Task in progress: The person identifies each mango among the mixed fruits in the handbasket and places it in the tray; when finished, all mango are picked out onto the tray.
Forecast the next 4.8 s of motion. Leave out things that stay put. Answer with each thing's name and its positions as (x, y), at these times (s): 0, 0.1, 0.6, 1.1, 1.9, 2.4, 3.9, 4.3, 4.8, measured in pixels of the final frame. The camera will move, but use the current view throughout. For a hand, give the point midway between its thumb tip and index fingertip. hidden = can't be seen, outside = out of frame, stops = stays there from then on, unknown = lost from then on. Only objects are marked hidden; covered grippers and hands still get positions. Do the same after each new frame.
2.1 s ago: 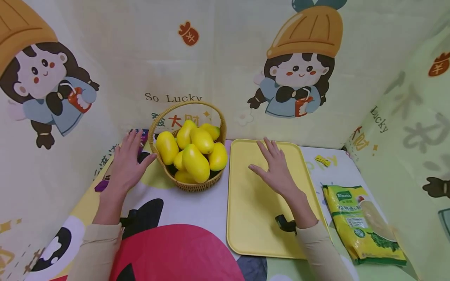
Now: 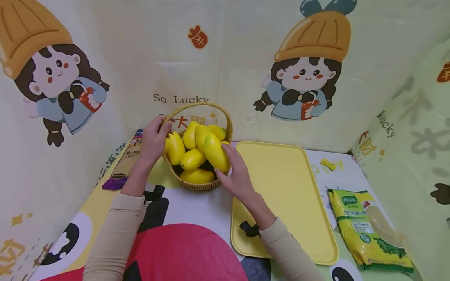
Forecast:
yellow mango: (216, 153) (221, 152) (247, 143) (249, 150) (243, 149) hidden (245, 151) stops
yellow mango: (203, 137) (203, 137) (203, 137) (203, 137) (203, 137) (203, 137) (201, 136) (207, 137) (236, 141)
right hand: (217, 158) (223, 155) (249, 145) (251, 151) (243, 146) (225, 139) (198, 136) (205, 138) (234, 143)

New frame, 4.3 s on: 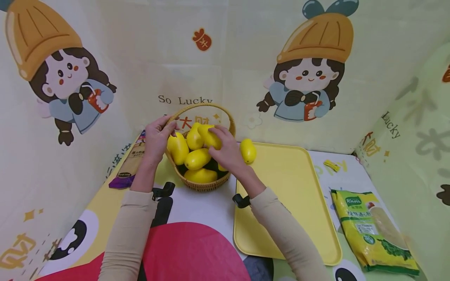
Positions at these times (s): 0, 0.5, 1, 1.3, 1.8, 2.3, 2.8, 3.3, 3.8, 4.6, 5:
yellow mango: (210, 137) (238, 141) (265, 141) (275, 145) (273, 156) (263, 152) (262, 150) (259, 148) (264, 152) stops
yellow mango: (222, 165) (222, 165) (222, 165) (222, 165) (222, 165) (222, 165) (222, 165) (222, 165) (219, 157) (212, 153) (218, 152)
right hand: (209, 138) (237, 143) (265, 143) (275, 147) (274, 157) (263, 154) (263, 152) (253, 144) (220, 147) (211, 152) (217, 152)

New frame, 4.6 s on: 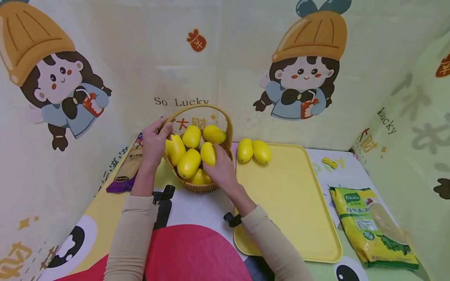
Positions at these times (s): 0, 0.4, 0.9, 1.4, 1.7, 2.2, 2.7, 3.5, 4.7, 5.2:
yellow mango: (208, 155) (214, 153) (233, 150) (259, 152) (276, 150) (287, 158) (279, 158) (278, 150) stops
right hand: (208, 153) (215, 153) (233, 149) (259, 152) (277, 151) (292, 160) (283, 158) (283, 150) (220, 155) (189, 160)

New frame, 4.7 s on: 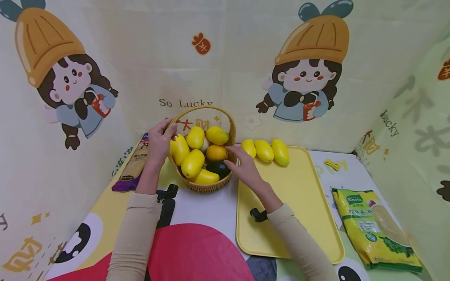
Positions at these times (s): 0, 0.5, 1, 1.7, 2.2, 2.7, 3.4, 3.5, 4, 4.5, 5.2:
yellow mango: (193, 163) (192, 163) (190, 162) (199, 159) (200, 159) (228, 153) (272, 149) (278, 149) (297, 150) (295, 153) (298, 154)
right hand: (223, 155) (193, 160) (185, 160) (199, 160) (201, 157) (228, 152) (273, 150) (279, 149) (301, 151) (302, 154) (279, 150)

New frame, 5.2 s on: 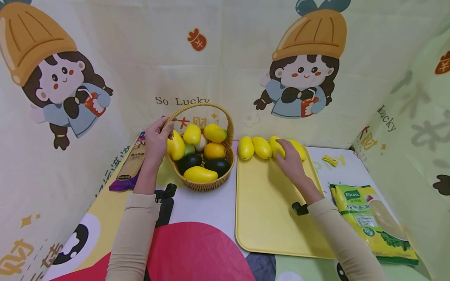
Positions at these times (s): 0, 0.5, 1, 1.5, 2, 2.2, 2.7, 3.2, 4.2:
yellow mango: (200, 174) (200, 174) (200, 174) (196, 174) (193, 174) (194, 172) (200, 165) (218, 163) (253, 165)
right hand: (277, 147) (238, 157) (205, 169) (193, 175) (190, 175) (192, 174) (197, 164) (214, 159) (249, 164)

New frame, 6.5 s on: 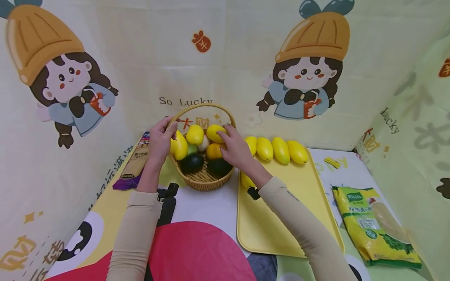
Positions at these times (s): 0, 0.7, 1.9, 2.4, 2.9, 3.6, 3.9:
yellow mango: (217, 133) (216, 135) (221, 143) (237, 147) (257, 153) (278, 175) (275, 176)
right hand: (218, 140) (213, 137) (221, 145) (238, 149) (258, 157) (282, 175) (281, 172)

